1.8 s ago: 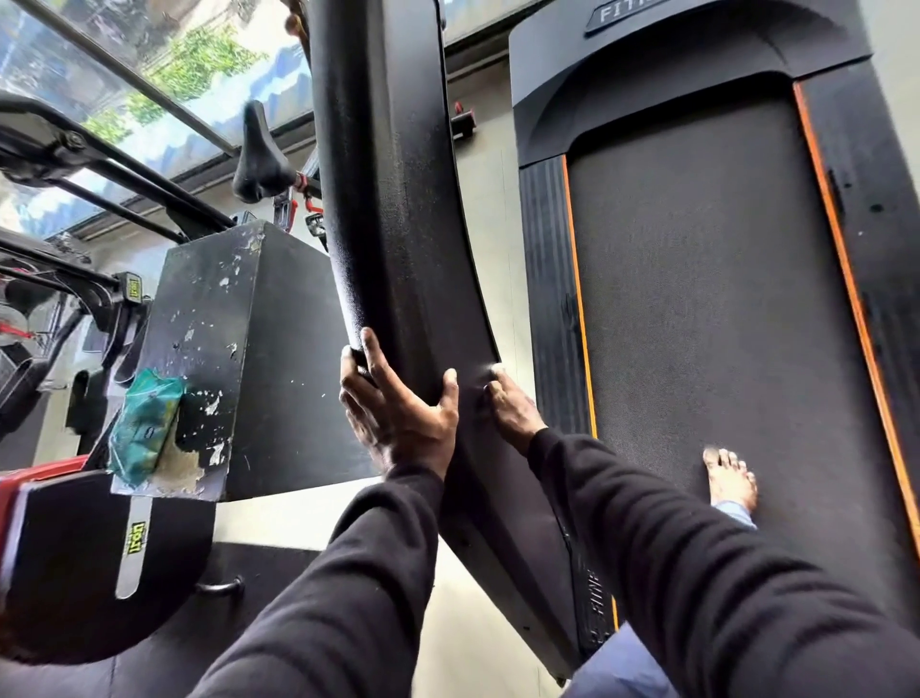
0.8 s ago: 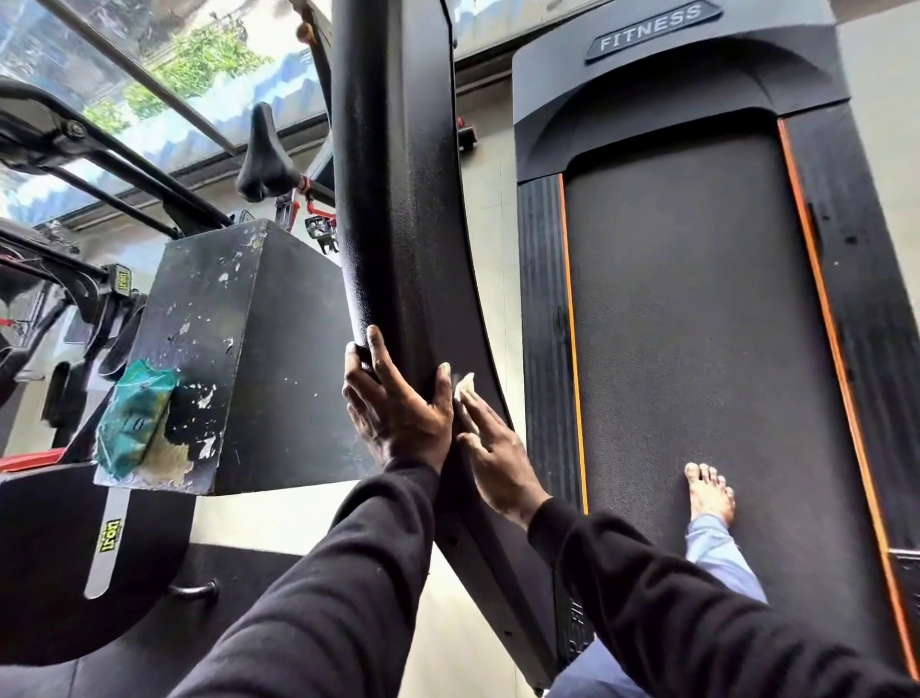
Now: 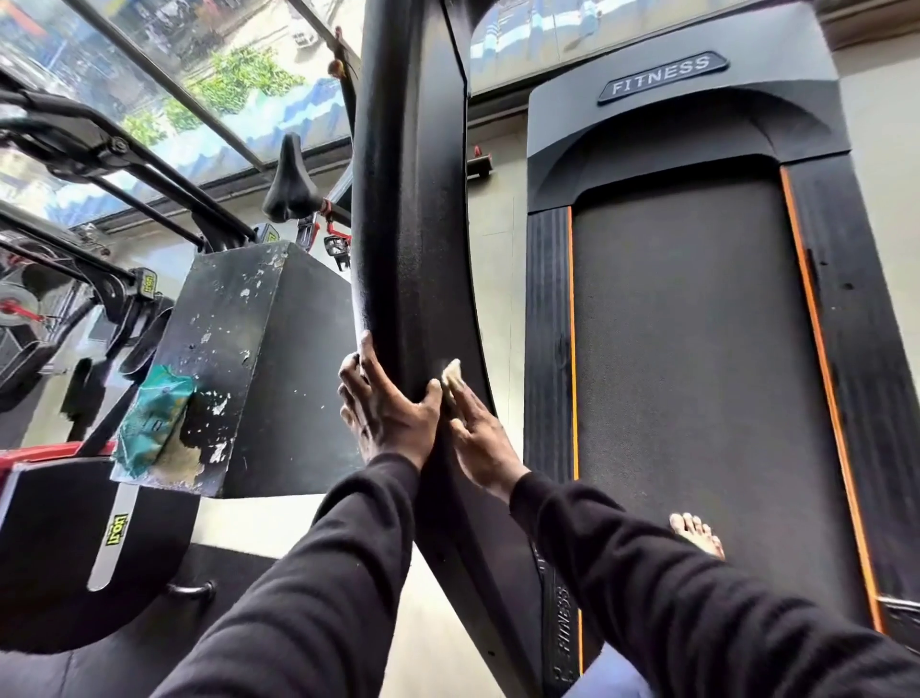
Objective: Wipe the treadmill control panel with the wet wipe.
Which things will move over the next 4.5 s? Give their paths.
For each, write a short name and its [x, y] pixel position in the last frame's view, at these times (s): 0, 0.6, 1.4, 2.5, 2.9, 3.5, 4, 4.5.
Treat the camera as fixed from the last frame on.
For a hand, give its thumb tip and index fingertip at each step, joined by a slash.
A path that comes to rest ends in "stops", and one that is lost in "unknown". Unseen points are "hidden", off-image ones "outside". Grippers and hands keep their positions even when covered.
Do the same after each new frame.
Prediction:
small folded white wet wipe: [451, 373] [461, 354] [473, 320] [449, 307] [428, 257] [437, 230] [452, 229] [440, 204]
left hand: [434, 381]/[364, 337] [432, 357]/[358, 321] [433, 356]/[360, 323] [428, 336]/[360, 321] [420, 276]/[354, 247] [420, 257]/[356, 243] stops
right hand: [449, 429]/[443, 380] [460, 408]/[453, 356] [468, 356]/[471, 324] [435, 331]/[434, 308] [432, 292]/[430, 272] [438, 264]/[439, 245] [444, 247]/[447, 237] [434, 242]/[435, 216]

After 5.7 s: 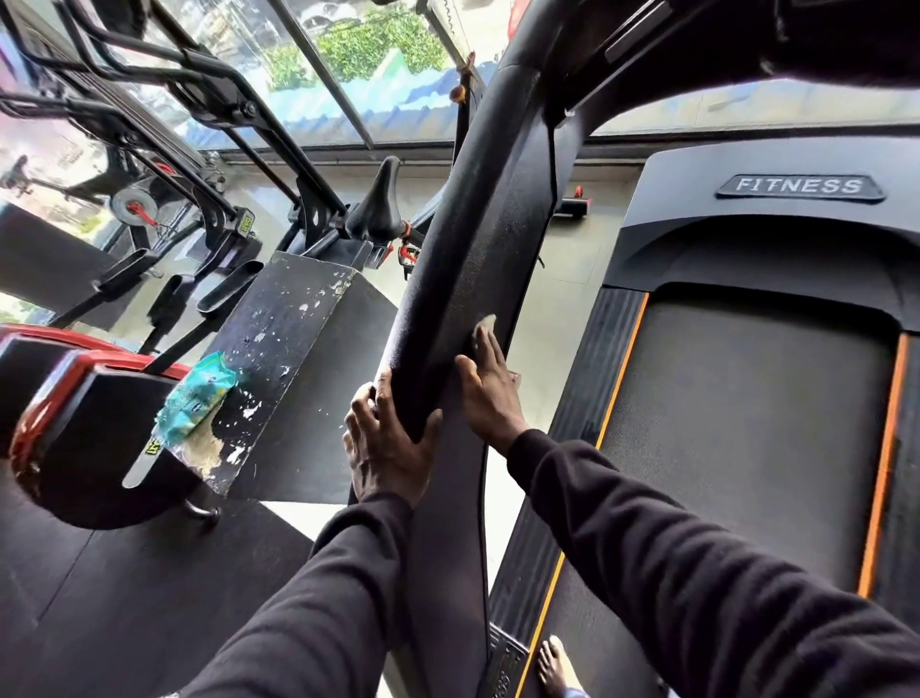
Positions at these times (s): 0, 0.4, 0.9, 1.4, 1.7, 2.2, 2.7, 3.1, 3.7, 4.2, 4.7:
small folded white wet wipe: [486, 325] [490, 327] [489, 285] [502, 302] [504, 286] [499, 276] [508, 261] [517, 244] [525, 234] [519, 198] [525, 215]
left hand: [438, 406]/[381, 371] [459, 318]/[412, 278] [459, 315]/[411, 277] [459, 314]/[410, 277] [459, 314]/[410, 277] [461, 312]/[410, 277] [477, 260]/[431, 227] [485, 240]/[434, 218] [484, 244]/[433, 220] [486, 237]/[433, 221] [485, 236]/[433, 222]
right hand: [459, 355]/[477, 324] [476, 347]/[479, 319] [479, 333]/[486, 296] [489, 334]/[500, 304] [485, 320]/[500, 295] [479, 295]/[491, 268] [487, 290]/[498, 266] [504, 272]/[512, 251] [508, 251]/[517, 232] [502, 243]/[510, 214] [505, 252]/[516, 228]

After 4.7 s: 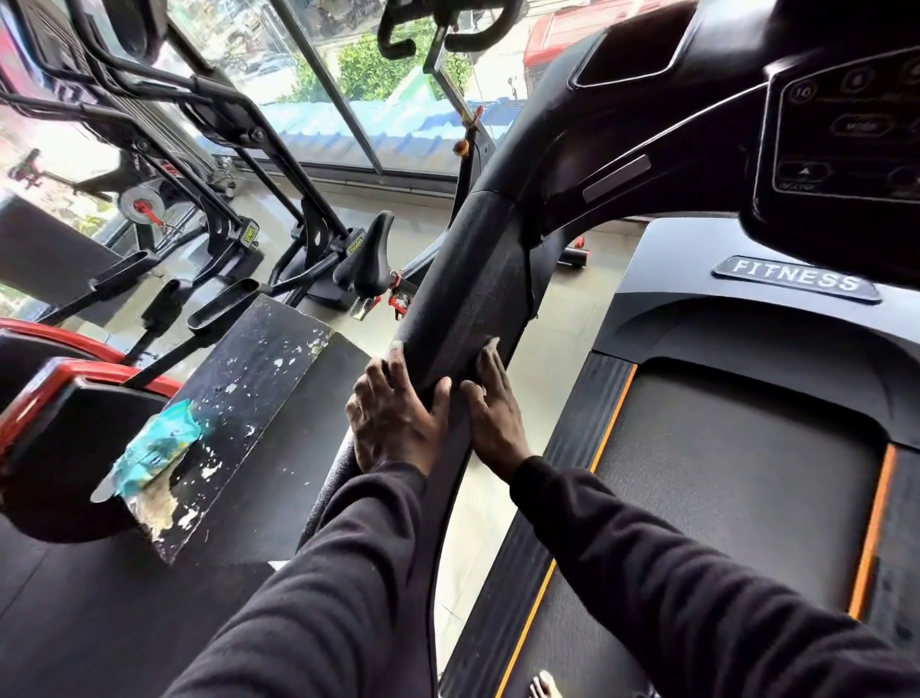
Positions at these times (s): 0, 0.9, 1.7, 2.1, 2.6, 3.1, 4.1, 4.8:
small folded white wet wipe: [490, 345] [493, 323] [510, 312] [502, 295] [504, 318] [512, 283] [526, 279] [528, 343]
left hand: [441, 377]/[391, 350] [446, 372]/[405, 340] [471, 328]/[427, 293] [472, 327]/[428, 301] [470, 327]/[427, 299] [483, 306]/[440, 261] [486, 294]/[435, 254] [491, 318]/[438, 264]
right hand: [464, 386]/[481, 353] [465, 365]/[473, 342] [486, 341]/[496, 313] [488, 337]/[493, 309] [490, 332]/[474, 326] [498, 326]/[488, 302] [508, 284]/[505, 261] [519, 345]/[520, 342]

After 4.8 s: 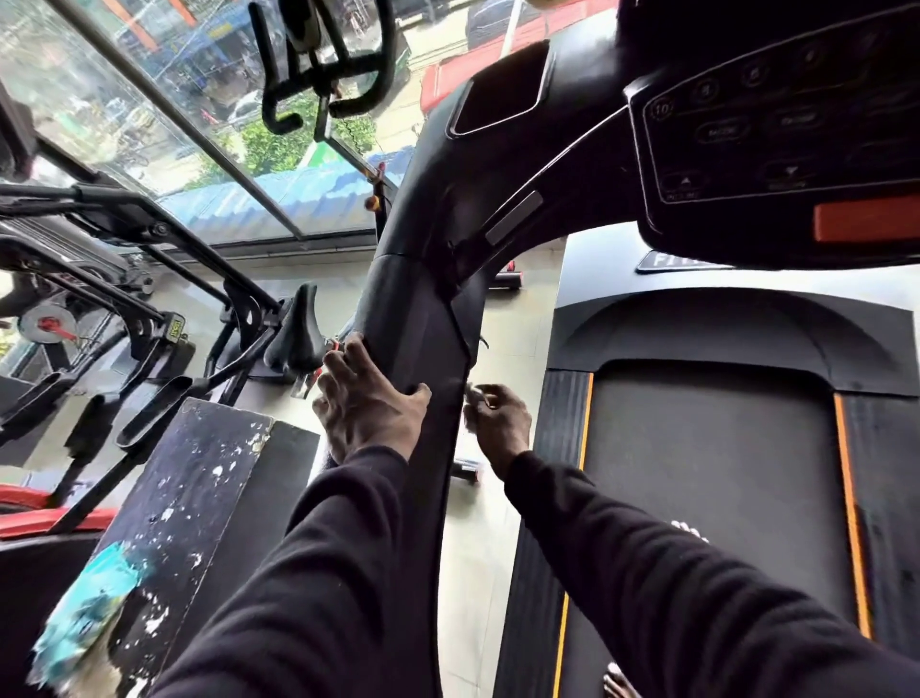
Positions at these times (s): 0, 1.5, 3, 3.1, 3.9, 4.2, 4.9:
small folded white wet wipe: [473, 396] [450, 513] [443, 567] [437, 583] [434, 628] [434, 640] [430, 672]
left hand: [424, 384]/[355, 341] [390, 471]/[330, 413] [364, 590]/[297, 543] [364, 592]/[295, 549] [350, 640]/[272, 607] [352, 640]/[273, 610] outside/[265, 671]
right hand: [465, 399]/[464, 397] [459, 491]/[446, 498] [443, 569]/[431, 563] [439, 591]/[425, 586] [439, 611]/[426, 608] [440, 627]/[425, 629] [430, 697]/[411, 667]

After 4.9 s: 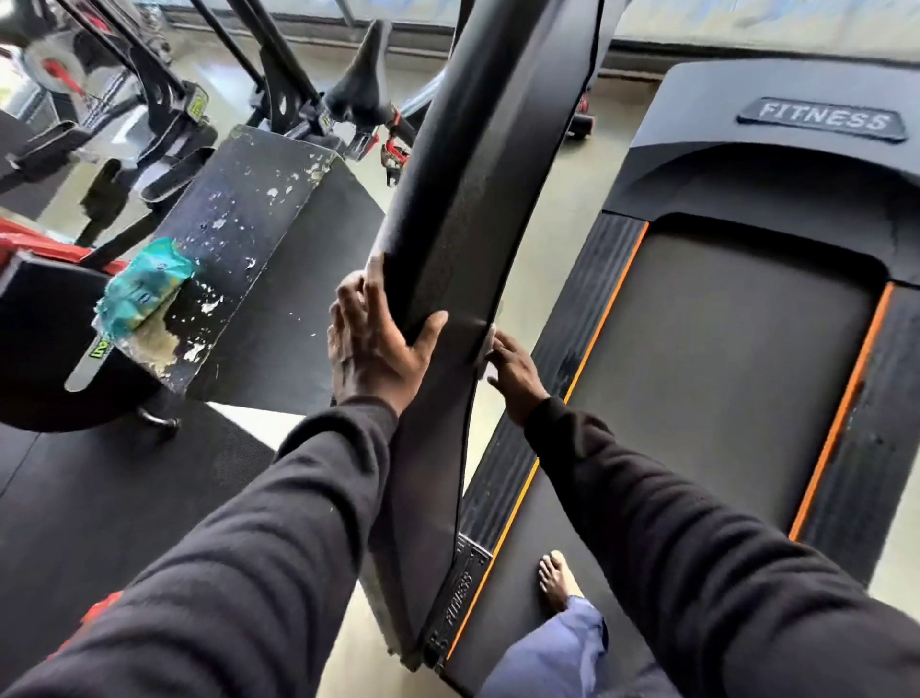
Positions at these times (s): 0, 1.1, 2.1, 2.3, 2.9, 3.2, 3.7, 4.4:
small folded white wet wipe: [487, 348] [474, 405] [483, 402] [519, 365] [709, 105] outside outside outside
left hand: [438, 310]/[373, 257] [437, 315]/[370, 263] [434, 321]/[371, 270] [434, 324]/[378, 275] [640, 138]/[617, 149] [687, 3]/[659, 11] outside outside
right hand: [484, 366]/[470, 342] [466, 439]/[447, 413] [491, 389]/[483, 395] [524, 350]/[516, 362] [716, 99]/[716, 131] outside outside outside

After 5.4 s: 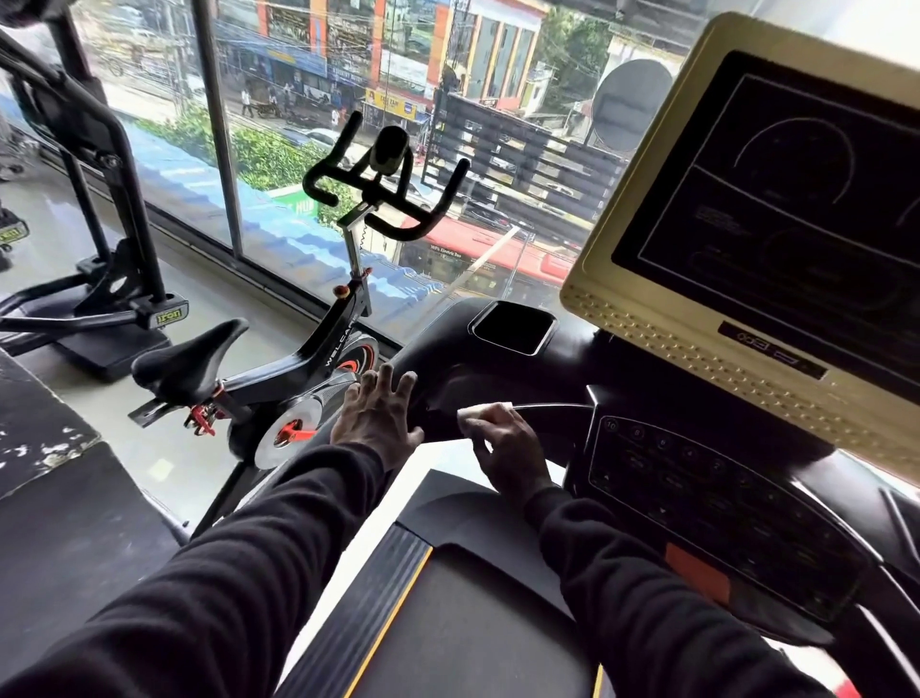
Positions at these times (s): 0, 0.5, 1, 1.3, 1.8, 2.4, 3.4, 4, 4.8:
small folded white wet wipe: [471, 416] [480, 420] [460, 418] [493, 412] [513, 412] [546, 417] hidden hidden hidden
right hand: [483, 425]/[473, 414] [486, 438]/[471, 422] [462, 442]/[446, 426] [484, 423]/[479, 422] [515, 428]/[505, 423] [542, 433]/[534, 427] [538, 399]/[540, 408] [510, 411]/[510, 403] [465, 423]/[468, 408]

